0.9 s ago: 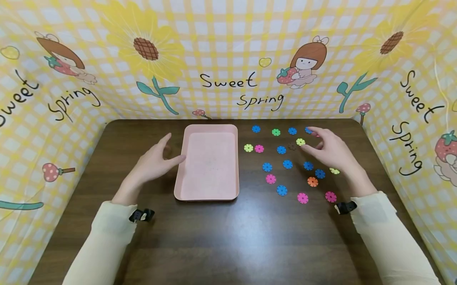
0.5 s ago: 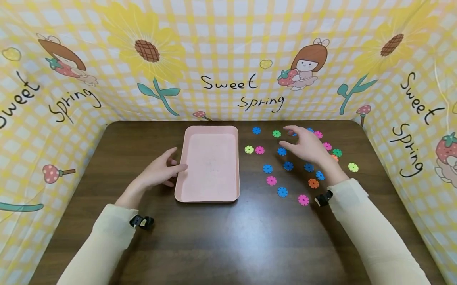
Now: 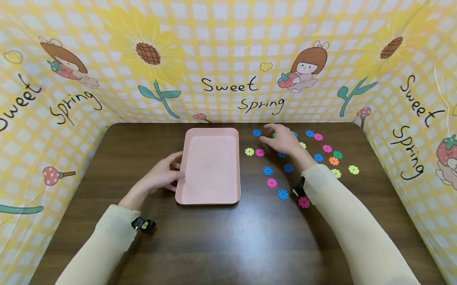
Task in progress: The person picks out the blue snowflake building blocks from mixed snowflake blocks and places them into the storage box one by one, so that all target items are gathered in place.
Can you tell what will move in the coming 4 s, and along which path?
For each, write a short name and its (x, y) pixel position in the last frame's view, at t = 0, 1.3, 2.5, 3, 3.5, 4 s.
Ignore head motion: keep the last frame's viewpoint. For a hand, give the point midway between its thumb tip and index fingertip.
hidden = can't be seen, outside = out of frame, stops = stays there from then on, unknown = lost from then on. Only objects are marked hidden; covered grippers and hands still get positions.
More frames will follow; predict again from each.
blue snowflake block: (256, 133) (257, 133) (242, 140) (213, 167) (202, 186) (205, 187)
right hand: (254, 132) (250, 133) (236, 139) (208, 165) (196, 183) (202, 180)

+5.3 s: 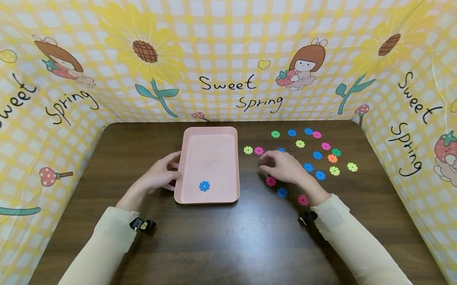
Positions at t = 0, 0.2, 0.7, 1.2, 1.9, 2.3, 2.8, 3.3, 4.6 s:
blue snowflake block: (267, 169) (267, 169) (267, 170) (265, 170) (250, 166) (231, 168) (215, 170) (205, 175) (205, 175)
right hand: (252, 164) (256, 167) (259, 171) (258, 167) (243, 165) (226, 167) (211, 168) (199, 172) (222, 164)

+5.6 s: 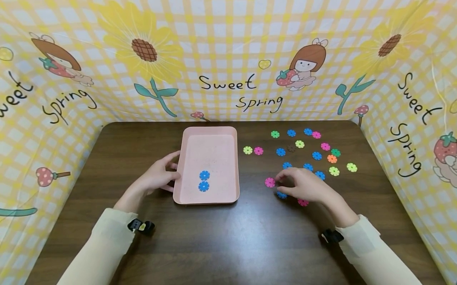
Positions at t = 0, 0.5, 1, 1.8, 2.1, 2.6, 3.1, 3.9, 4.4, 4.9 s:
blue snowflake block: (281, 195) (283, 193) (282, 193) (282, 194) (281, 194) (276, 191) (264, 182) (222, 163) (207, 162) (205, 163)
right hand: (268, 185) (275, 193) (277, 193) (277, 194) (276, 193) (273, 190) (257, 180) (217, 159) (202, 159) (201, 159)

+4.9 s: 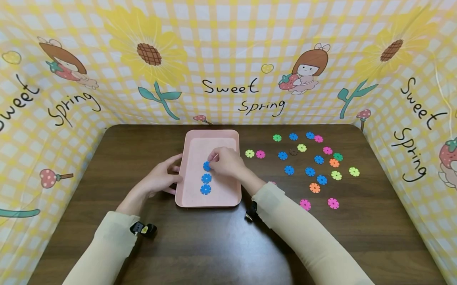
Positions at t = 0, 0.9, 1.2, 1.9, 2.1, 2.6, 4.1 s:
blue snowflake block: (289, 170) (289, 170) (289, 170) (289, 170) (289, 170) (290, 168) (280, 164)
right hand: (203, 162) (224, 162) (244, 162) (276, 163) (278, 165) (280, 169) (273, 162)

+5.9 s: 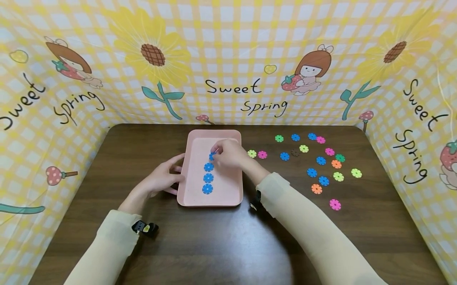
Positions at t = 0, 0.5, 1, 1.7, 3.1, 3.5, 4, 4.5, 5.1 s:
blue snowflake block: (285, 157) (285, 157) (285, 157) hidden (285, 155) (284, 156) (283, 156) (272, 150) (252, 146)
right hand: (206, 154) (204, 156) (211, 152) (244, 145) (276, 155) (276, 157) (276, 152) (266, 148) (245, 145)

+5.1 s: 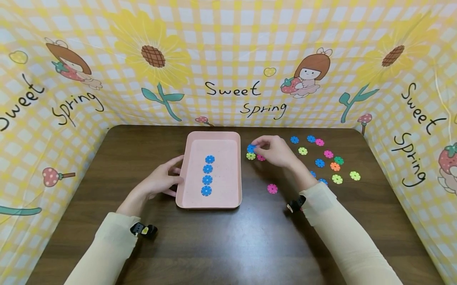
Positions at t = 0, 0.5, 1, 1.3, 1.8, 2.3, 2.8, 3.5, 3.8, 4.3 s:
blue snowflake block: (251, 148) (228, 148) (215, 148) (212, 148) stops
right hand: (245, 147) (222, 146) (209, 146) (206, 146) (206, 147) (220, 134) (248, 129) (281, 134) (285, 138) (286, 139)

